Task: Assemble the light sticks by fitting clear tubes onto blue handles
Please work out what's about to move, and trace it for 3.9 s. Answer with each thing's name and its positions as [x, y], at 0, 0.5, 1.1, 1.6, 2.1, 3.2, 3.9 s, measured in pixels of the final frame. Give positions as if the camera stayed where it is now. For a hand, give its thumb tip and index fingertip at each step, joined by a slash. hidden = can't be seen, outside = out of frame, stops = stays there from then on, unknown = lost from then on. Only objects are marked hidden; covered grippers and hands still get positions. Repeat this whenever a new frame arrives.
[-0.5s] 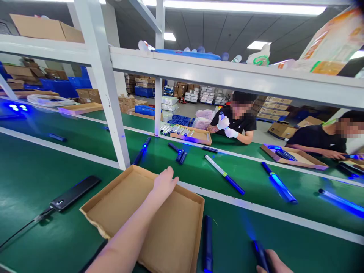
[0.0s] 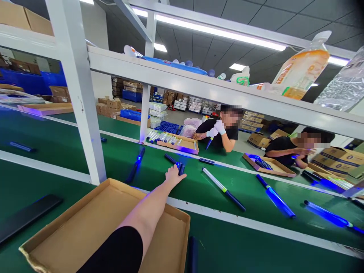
clear tube with green label: [125, 257] [125, 257] [125, 257] outside outside outside outside
blue handle: hidden outside [218, 267] [223, 253] outside outside outside
blue handle: [179, 168] [207, 194] [201, 269] stops
blue handle: [183, 169] [211, 200] outside stops
left hand: [183, 176]/[179, 171] [205, 215]/[198, 195] [158, 259]/[154, 246] unknown

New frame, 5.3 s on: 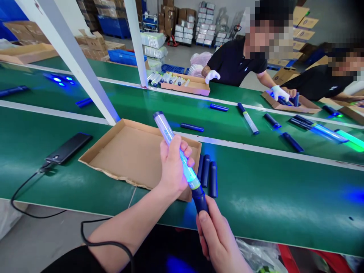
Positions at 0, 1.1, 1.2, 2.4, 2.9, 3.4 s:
clear tube with green label: [177, 151] [181, 162] [185, 161] hidden [220, 78] [339, 110]
blue handle: [203, 215] [207, 220] [208, 221] hidden [218, 105] hidden
left hand: [184, 132]/[175, 143] [193, 136]/[183, 146] [197, 137]/[185, 146] unknown
right hand: [201, 210]/[201, 198] [203, 216]/[202, 200] [205, 219]/[202, 202] unknown

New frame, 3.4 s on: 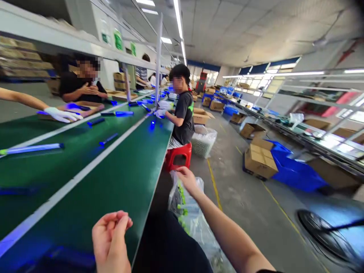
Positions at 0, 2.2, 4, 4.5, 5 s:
bunch of clear tubes: hidden [197, 202] [187, 181] [154, 250] hidden
left hand: [129, 214]/[115, 217] [191, 191]/[187, 201] unknown
right hand: [173, 175]/[174, 172] [193, 196]/[193, 197] [189, 195]/[180, 190] unknown

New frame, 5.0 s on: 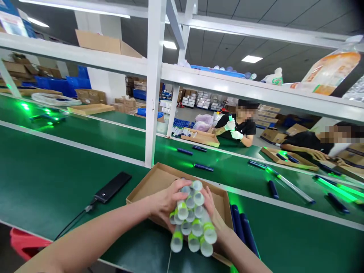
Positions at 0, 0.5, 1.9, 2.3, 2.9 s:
bunch of clear tubes: [192, 216] [185, 199] [185, 199] hidden hidden
left hand: [179, 241]/[189, 199] [151, 206]/[167, 179] [244, 212]/[228, 199] outside outside

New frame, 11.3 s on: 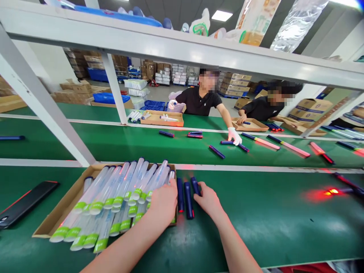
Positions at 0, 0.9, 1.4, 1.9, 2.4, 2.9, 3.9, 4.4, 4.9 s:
blue handle: [196, 187] [195, 211] [167, 216] [165, 228] [169, 230] [170, 229] hidden hidden [203, 162]
clear tube with green label: hidden [159, 181] [139, 176] [140, 174] [140, 171] [141, 173] [252, 215] [232, 222] [192, 137]
right hand: [194, 188]/[195, 186] [198, 198]/[185, 200] [160, 211]/[163, 205] [157, 213]/[156, 228] [160, 216]/[161, 218] [164, 219]/[167, 212] [251, 203]/[237, 185] unknown

